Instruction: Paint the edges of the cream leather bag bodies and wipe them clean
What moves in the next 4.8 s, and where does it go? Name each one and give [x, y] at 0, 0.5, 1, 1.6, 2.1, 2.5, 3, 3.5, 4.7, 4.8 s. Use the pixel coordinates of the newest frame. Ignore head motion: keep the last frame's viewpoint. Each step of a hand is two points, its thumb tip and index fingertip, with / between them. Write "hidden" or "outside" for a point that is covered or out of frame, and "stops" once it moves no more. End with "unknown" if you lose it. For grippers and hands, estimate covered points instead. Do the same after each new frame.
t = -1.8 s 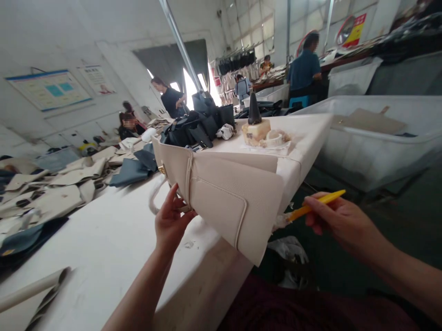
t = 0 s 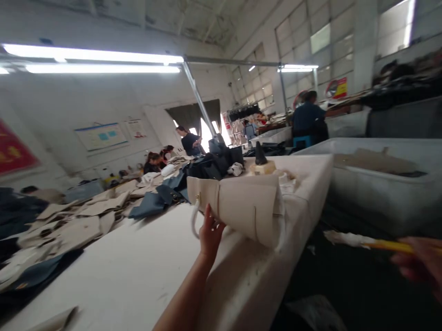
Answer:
cream leather bag body: [238, 207] [235, 228] [236, 236] [244, 245] [242, 257] [237, 263] [235, 261] [231, 198] [238, 234] [238, 234]
yellow-handled brush: hidden [335, 239] [318, 242] [327, 268] [332, 272] [335, 275] [335, 276] [368, 253] [300, 206] [302, 219]
left hand: [225, 219]/[207, 202] [220, 249]/[199, 227] [218, 266]/[198, 238] [221, 266]/[237, 231] [213, 293]/[242, 228] [218, 265]/[219, 224] [223, 218]/[225, 218] [199, 165]/[202, 163] [210, 215]/[210, 211] [208, 215]/[209, 210]

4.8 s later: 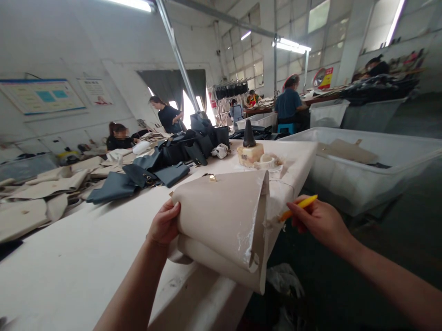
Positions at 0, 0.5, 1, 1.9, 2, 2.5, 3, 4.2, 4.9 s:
cream leather bag body: [220, 228] [222, 225] [227, 187] [225, 216] [224, 217] [234, 219] [232, 227] [223, 167] [240, 212]
yellow-handled brush: [294, 211] [322, 220] [333, 208] [270, 180] [271, 180] [304, 195] [288, 196] [330, 187] [325, 216]
left hand: [183, 206]/[185, 199] [205, 178]/[209, 174] [196, 164]/[196, 159] [198, 209]/[198, 201] [197, 208]/[198, 199] [206, 184]/[209, 183] [208, 200]/[208, 190] [183, 111]/[187, 114] [209, 189]/[210, 189]
right hand: [286, 202]/[293, 218] [318, 211]/[316, 218] [334, 200]/[328, 206] [263, 175]/[270, 181] [264, 176]/[271, 183] [296, 188]/[299, 201] [281, 191]/[285, 200] [331, 178]/[326, 186] [321, 204]/[318, 215]

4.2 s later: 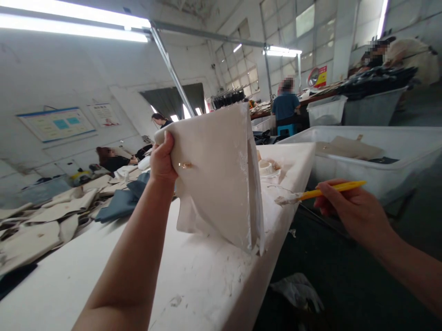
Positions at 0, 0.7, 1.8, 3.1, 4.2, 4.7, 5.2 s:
cream leather bag body: [214, 179] [234, 223] [231, 231] [227, 225] stops
yellow-handled brush: [319, 192] [316, 224] [310, 192] [309, 167] [295, 219] [304, 210] [314, 233]
left hand: [169, 132]/[174, 134] [201, 203]/[204, 201] [202, 214]/[205, 213] [196, 208]/[201, 207] [205, 212]/[208, 212] [204, 211]/[208, 213] [201, 211]/[206, 209]
right hand: [318, 184]/[317, 191] [309, 212]/[311, 222] [306, 185]/[308, 190] [310, 160]/[310, 166] [295, 204]/[300, 216] [302, 199]/[304, 210] [310, 228]/[308, 237]

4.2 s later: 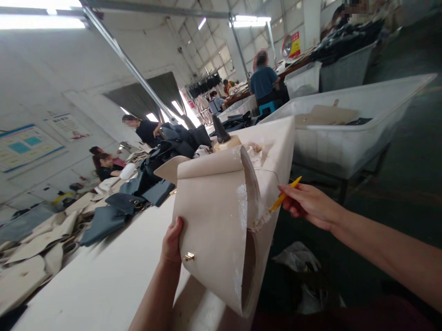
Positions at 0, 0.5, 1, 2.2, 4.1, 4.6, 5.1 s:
cream leather bag body: [213, 225] [214, 225] [213, 222] [212, 222] [196, 227] [149, 241] [99, 256]
yellow-handled brush: [278, 202] [284, 193] [294, 217] [293, 255] hidden hidden [250, 150]
left hand: [184, 216]/[191, 214] [183, 216]/[191, 215] [178, 216]/[188, 212] [172, 222]/[183, 216] [145, 217]/[157, 213] unknown
right hand: [276, 187]/[282, 199] [279, 182]/[284, 192] [287, 216]/[288, 223] [284, 253]/[291, 256] unknown

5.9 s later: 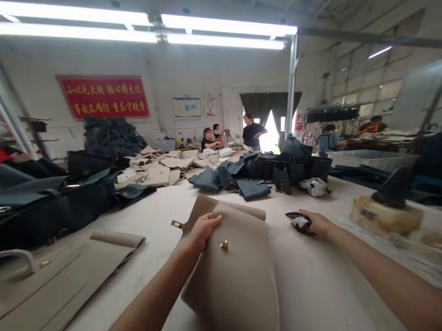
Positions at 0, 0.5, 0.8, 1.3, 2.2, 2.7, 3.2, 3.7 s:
cream leather bag body: [231, 267] [229, 279] [228, 275] [227, 277] [220, 267] [216, 248] [219, 243] [214, 248]
stained dark and white rag: [299, 222] [259, 219] [260, 246] [260, 255] outside [380, 302] [284, 236] [247, 210]
left hand: [224, 218]/[223, 217] [220, 236]/[221, 233] [219, 240]/[220, 236] [220, 239]/[219, 237] outside/[233, 312] [218, 272]/[221, 264] [208, 241]/[207, 238] [204, 244]/[202, 241]
right hand: [307, 228]/[298, 211] [264, 226]/[264, 213] [267, 247]/[262, 234] [268, 262]/[262, 247] outside [386, 311]/[384, 272] unknown

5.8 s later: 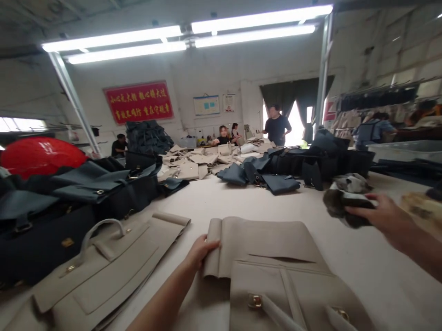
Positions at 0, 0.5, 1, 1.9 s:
cream leather bag body: [276, 274] [267, 275] [257, 270] [266, 271]
stained dark and white rag: hidden [231, 226] [244, 225] [245, 214]

